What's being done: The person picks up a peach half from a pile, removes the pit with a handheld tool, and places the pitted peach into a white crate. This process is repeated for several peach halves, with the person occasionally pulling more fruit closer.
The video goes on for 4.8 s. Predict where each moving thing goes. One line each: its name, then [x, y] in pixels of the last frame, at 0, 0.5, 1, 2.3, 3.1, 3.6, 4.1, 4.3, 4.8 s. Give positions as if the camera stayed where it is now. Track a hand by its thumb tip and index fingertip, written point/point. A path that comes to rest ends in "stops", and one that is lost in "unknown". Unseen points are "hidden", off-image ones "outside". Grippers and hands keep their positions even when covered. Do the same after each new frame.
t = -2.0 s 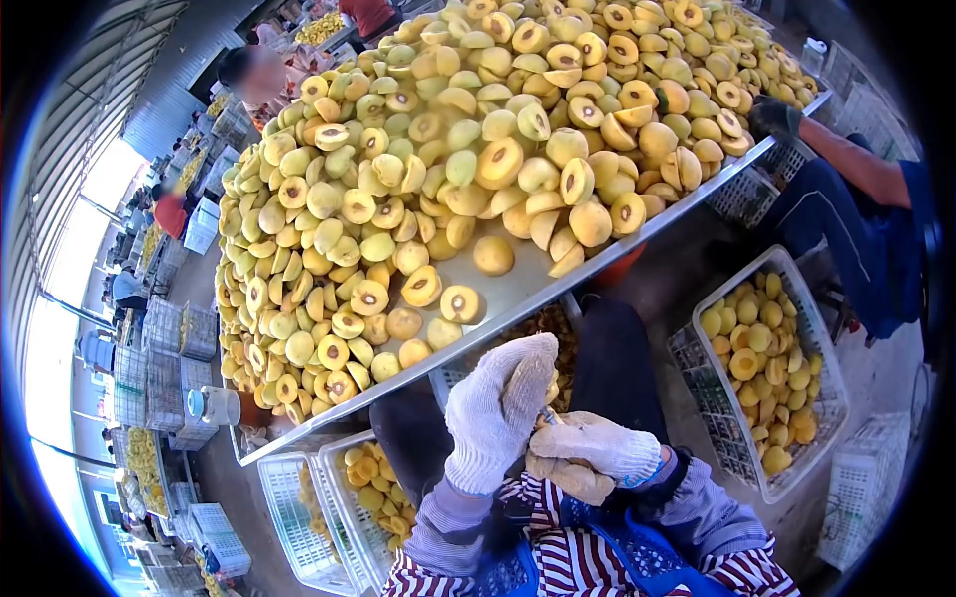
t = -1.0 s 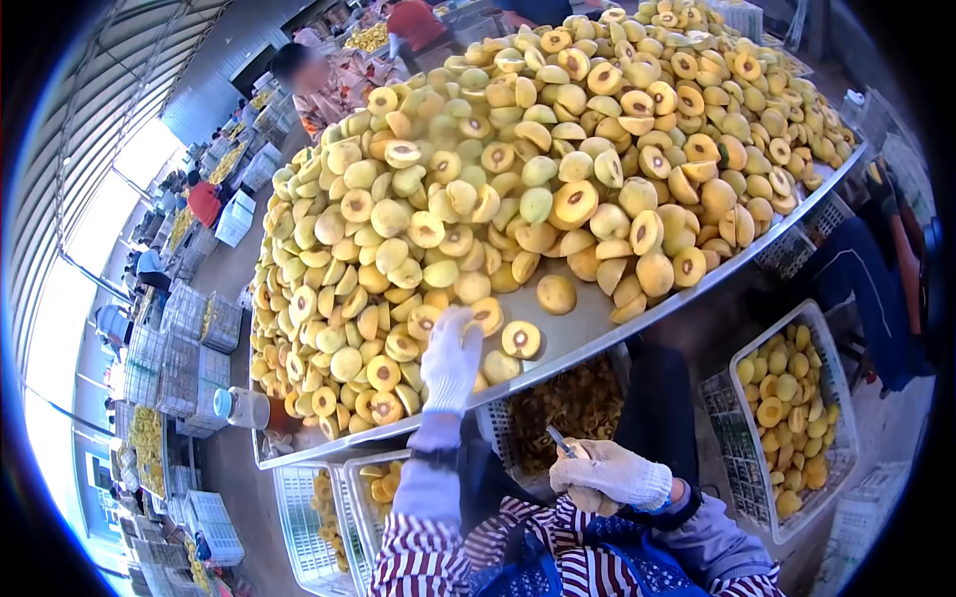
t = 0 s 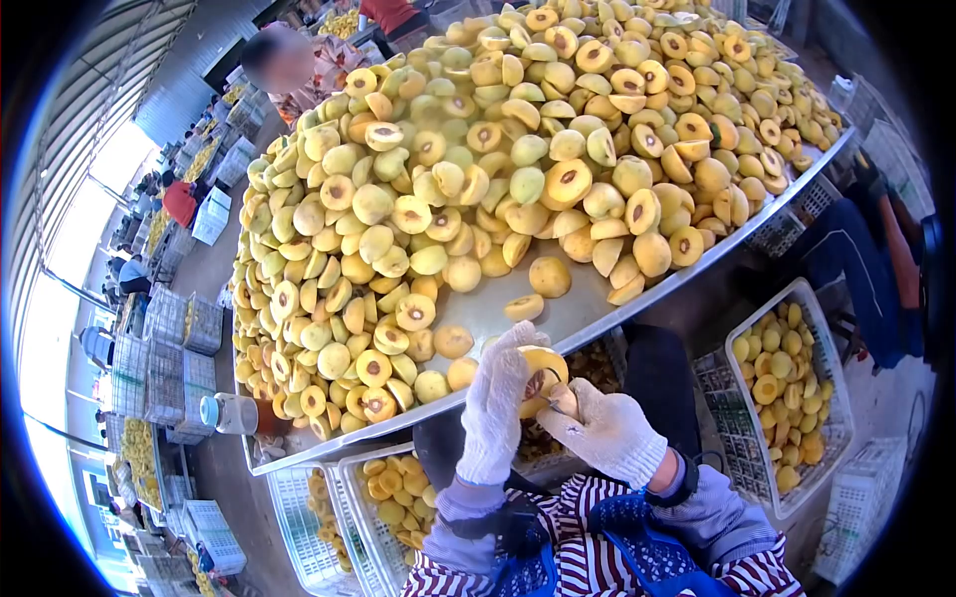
metal loop pitting tool: [560, 397] [571, 373] [541, 420] [559, 466] [579, 444] [574, 454] [568, 446] [546, 439] [552, 415]
yellow peach half: [538, 378] [523, 404] [504, 408] [562, 416] [573, 407] [576, 407] [432, 434] hidden hidden
yellow peach half: [453, 340] [453, 340] [453, 340] [453, 340] [453, 340] [453, 340] [453, 340] [453, 340] [473, 325]
left hand: [512, 358]/[526, 331] [529, 407]/[513, 368] [465, 401]/[484, 362] [592, 424]/[562, 365] [582, 415]/[574, 360] [588, 417]/[585, 366] [396, 421]/[412, 396] [408, 429]/[385, 414] [441, 309]/[468, 305]
right hand: [540, 420]/[563, 404] [549, 402]/[561, 396] [526, 448]/[552, 433] [566, 455]/[594, 488] [569, 456]/[591, 481] [574, 455]/[581, 484] [561, 478]/[569, 489] [541, 469]/[551, 478] [536, 439]/[543, 433]

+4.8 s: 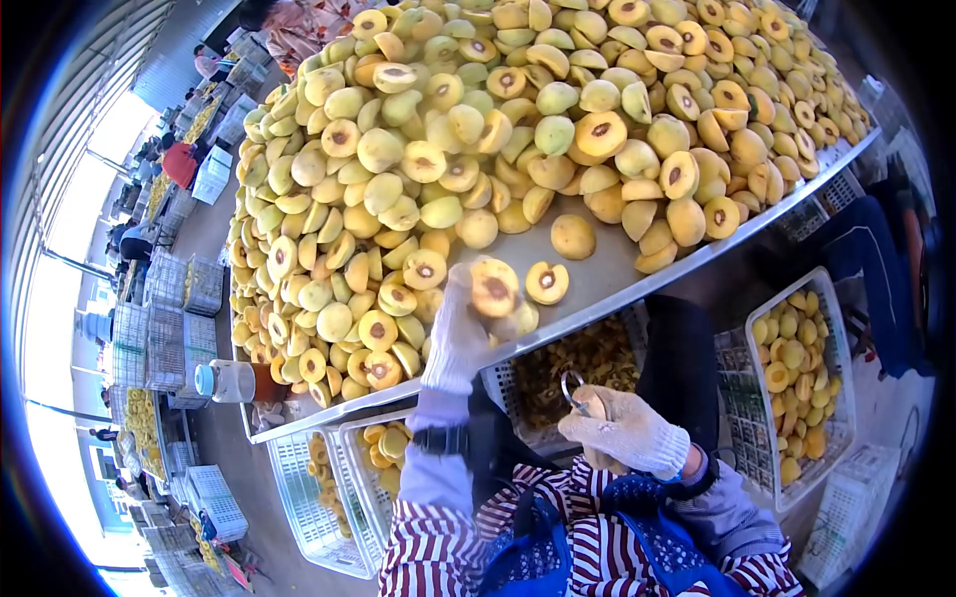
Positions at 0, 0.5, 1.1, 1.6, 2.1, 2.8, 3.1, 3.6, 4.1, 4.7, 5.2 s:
metal loop pitting tool: [581, 396] [581, 386] [624, 361] [576, 400] [570, 419] [579, 452] [577, 461] [563, 454] [562, 435] [570, 455] [574, 419]
yellow peach half: [491, 287] [559, 372] [554, 375] [544, 389] [565, 393] [573, 436] [545, 448] [547, 458] [559, 420] [560, 412] hidden
left hand: [456, 268]/[487, 265] [518, 333]/[566, 334] [504, 364]/[553, 336] [498, 386]/[525, 337] [529, 384]/[540, 346] [568, 432]/[592, 384] [579, 433]/[566, 394] [500, 423]/[564, 392] [522, 373]/[570, 358] [530, 367]/[586, 361] [441, 389]/[424, 372]
right hand: [563, 424]/[568, 415] [562, 411]/[581, 401] [597, 393]/[595, 378] [558, 432]/[573, 413] [547, 450]/[558, 428] [570, 493]/[583, 505] [573, 480]/[593, 502] [559, 488]/[568, 506] [554, 467]/[563, 488] [577, 485]/[562, 497] [563, 450]/[572, 444]

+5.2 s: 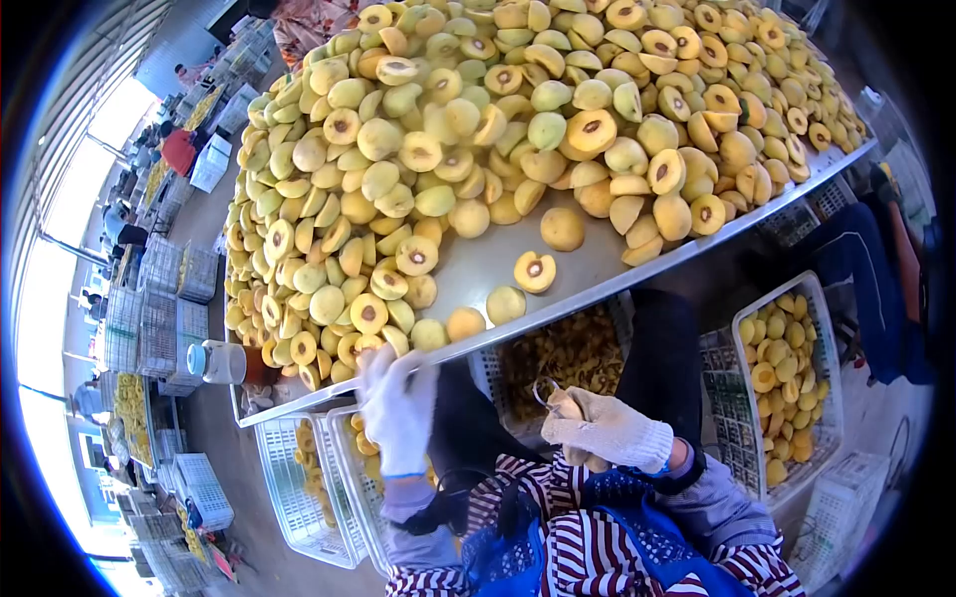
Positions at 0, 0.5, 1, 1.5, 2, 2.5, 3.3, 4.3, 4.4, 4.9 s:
metal loop pitting tool: [556, 398] [624, 328] [590, 349] [576, 368] [569, 382] [580, 404] [570, 455] [554, 388] [551, 387] [560, 381]
yellow peach half: [535, 270] [559, 268] [578, 331] [569, 347] [555, 363] [578, 365] [552, 381] hidden hidden hidden
yellow peach half: [465, 322] [465, 322] [465, 322] [465, 322] [465, 322] [465, 322] [465, 322] [488, 298] [524, 335] [533, 359]
left hand: [428, 368]/[412, 351] [573, 274]/[549, 248] [556, 326]/[564, 310] [542, 341]/[552, 316] [519, 345]/[548, 321] [562, 335]/[575, 322] [515, 330]/[570, 333] [466, 286]/[484, 270] [516, 329]/[525, 296] [499, 347]/[533, 311]
right hand: [545, 428]/[554, 424] [597, 353]/[604, 340] [568, 370]/[584, 345] [556, 391]/[570, 357] [554, 411]/[574, 393] [557, 425]/[554, 427] [562, 502]/[560, 507] [543, 411]/[560, 405] [545, 405]/[569, 395] [541, 408]/[560, 390]

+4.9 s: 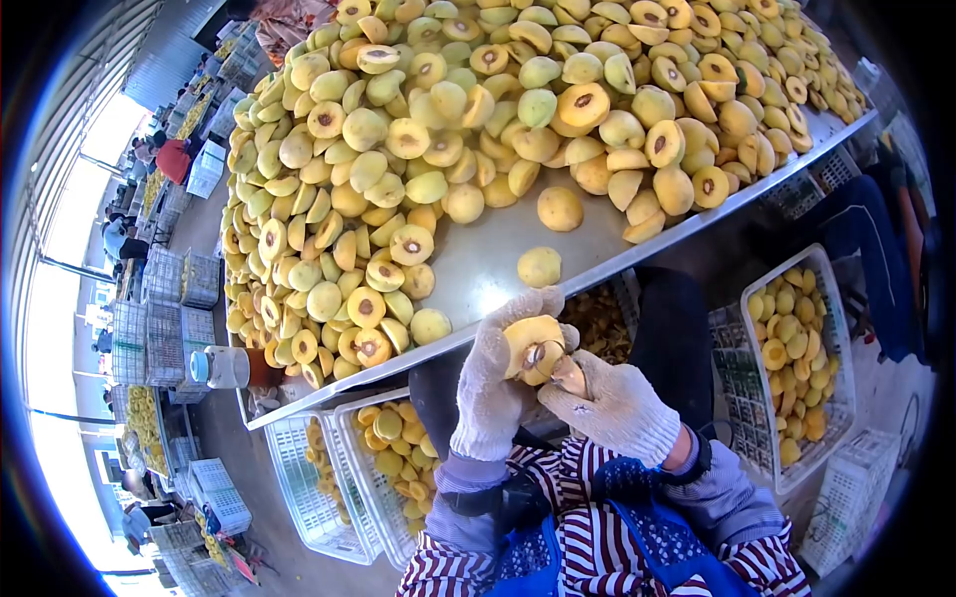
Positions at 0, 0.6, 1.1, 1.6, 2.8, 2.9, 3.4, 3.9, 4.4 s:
metal loop pitting tool: [562, 369] [598, 341] [565, 380] [566, 388] [578, 428] [555, 427] [603, 348] [591, 351] [593, 378]
yellow peach half: [532, 348] [538, 376] [530, 368] [546, 363] hidden hidden hidden hidden hidden
yellow peach half: [539, 266] [539, 266] [539, 266] [539, 266] [539, 266] [539, 266] [537, 260] [574, 331] [592, 347]
left hand: [492, 338]/[529, 296] [545, 369]/[541, 327] [488, 359]/[512, 316] [524, 385]/[524, 324] [392, 380]/[380, 358] [466, 340]/[452, 313] [536, 239]/[534, 233] [527, 297]/[566, 276] [569, 319]/[588, 303]
right hand: [543, 399]/[563, 379] [570, 374]/[574, 360] [544, 408]/[563, 395] [546, 416]/[547, 413] [564, 460]/[574, 471] [548, 462]/[561, 470] [583, 372]/[583, 377] [570, 373]/[576, 351] [568, 404]/[574, 399]

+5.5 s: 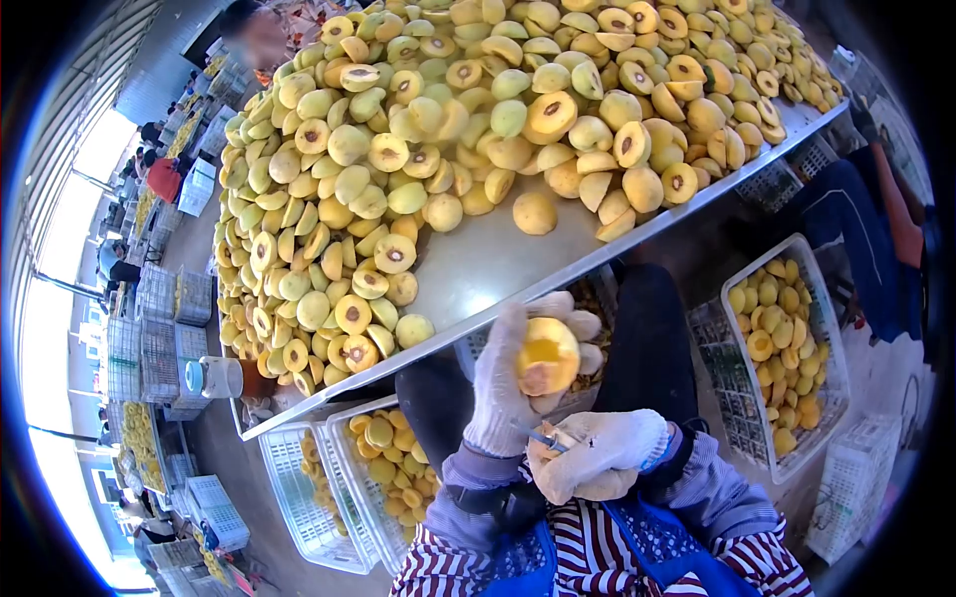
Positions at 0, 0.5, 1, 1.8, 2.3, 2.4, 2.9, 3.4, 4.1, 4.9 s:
metal loop pitting tool: [550, 439] [541, 394] [603, 320] [586, 351] [598, 384] [602, 381] [586, 400] [510, 436] hidden hidden
yellow peach half: [535, 212] [535, 212] [536, 224] [564, 313] [574, 342] [582, 340] [460, 372] hidden hidden hidden
left hand: [498, 312]/[558, 312] [464, 310]/[451, 287] [519, 193]/[531, 197] [547, 316]/[542, 272] [601, 352]/[582, 293] [602, 356]/[592, 297] [404, 356]/[435, 328] [395, 387]/[378, 364] [465, 388]/[454, 363] [513, 337]/[507, 310]
right hand: [542, 461]/[552, 476] [538, 429]/[553, 443] [584, 344]/[590, 358] [559, 364]/[558, 376] [577, 408]/[576, 428] [589, 412]/[583, 433] [576, 452]/[586, 463] [504, 460]/[517, 454] [442, 545]/[428, 517] [453, 518]/[450, 489]

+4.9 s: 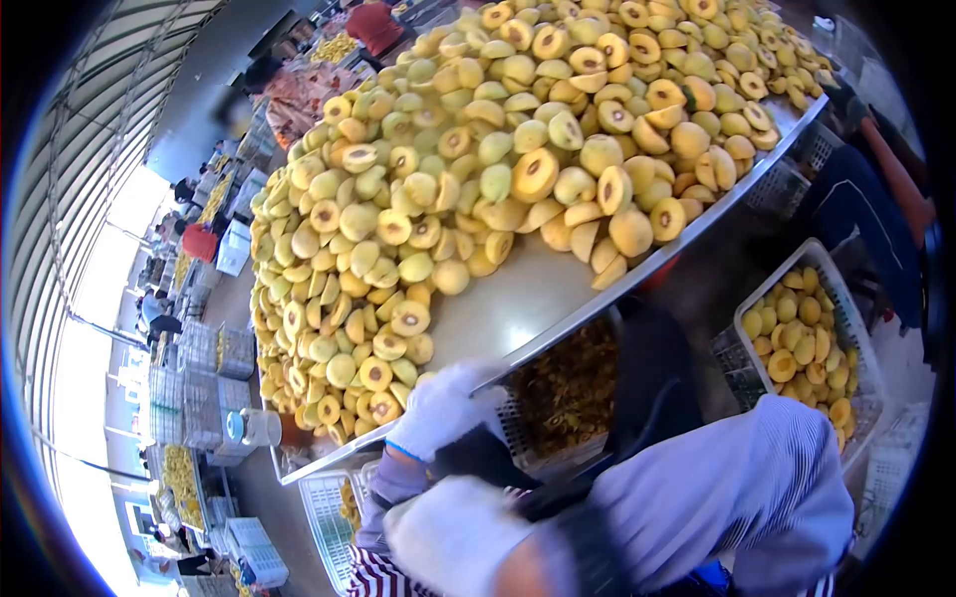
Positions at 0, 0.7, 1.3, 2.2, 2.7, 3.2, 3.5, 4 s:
metal loop pitting tool: hidden [637, 384] [595, 394] [556, 374] [525, 428] [517, 461] [521, 478] [519, 483]
yellow peach half: hidden hidden hidden [510, 371] [485, 412] [488, 434] [491, 446] [499, 457]
left hand: [501, 392]/[496, 368] [616, 238]/[600, 234] [504, 307]/[488, 281] [502, 389]/[501, 334] [429, 404]/[471, 358] [448, 435]/[474, 384] [489, 443]/[505, 409] [488, 456]/[526, 419]
right hand: [433, 546]/[435, 523] [620, 398]/[632, 395] [581, 416]/[586, 410] [530, 401]/[540, 385] [505, 461]/[530, 434] [490, 486]/[507, 493] [498, 508]/[519, 531] [511, 511]/[522, 532]

